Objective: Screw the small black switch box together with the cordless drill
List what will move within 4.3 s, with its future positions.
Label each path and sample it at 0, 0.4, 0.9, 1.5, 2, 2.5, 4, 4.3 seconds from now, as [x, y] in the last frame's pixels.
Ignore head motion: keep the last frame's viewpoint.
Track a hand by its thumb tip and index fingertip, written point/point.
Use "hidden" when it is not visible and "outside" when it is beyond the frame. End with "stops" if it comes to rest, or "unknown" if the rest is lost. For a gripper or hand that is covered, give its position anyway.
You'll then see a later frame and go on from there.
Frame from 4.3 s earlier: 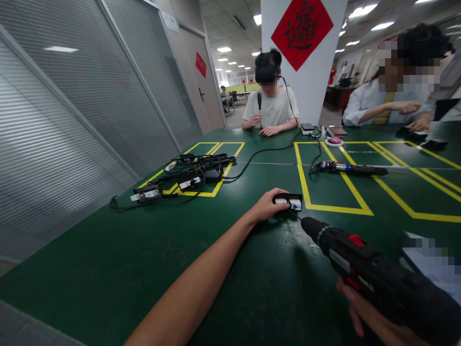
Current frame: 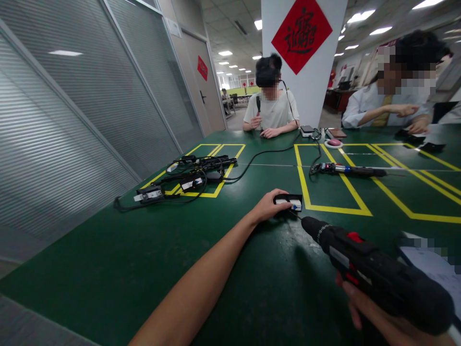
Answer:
black and red cordless drill: hidden hidden hidden [342, 268] [299, 262] [301, 267] stops
small black plastic piece: hidden hidden hidden hidden hidden hidden [270, 193] [210, 217]
left hand: [292, 206]/[290, 196] [291, 205]/[290, 196] [291, 209]/[289, 195] [284, 203]/[282, 191] [284, 204]/[283, 191] [291, 210]/[292, 195] [275, 202]/[271, 191] [219, 221]/[216, 215]

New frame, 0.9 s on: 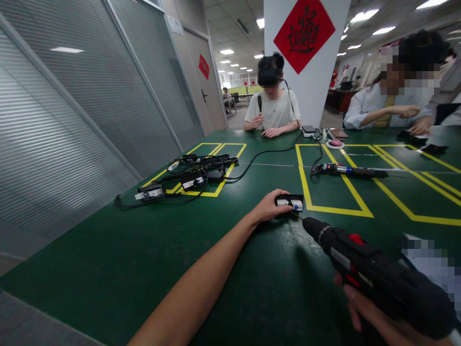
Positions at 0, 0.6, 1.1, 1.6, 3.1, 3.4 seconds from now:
black and red cordless drill: hidden [344, 269] [299, 263] [302, 268] stops
small black plastic piece: hidden hidden hidden hidden [271, 193] [211, 216]
left hand: [292, 209]/[290, 195] [285, 203]/[283, 191] [285, 204]/[284, 191] [292, 210]/[294, 196] [276, 202]/[273, 191] [219, 220]/[217, 214]

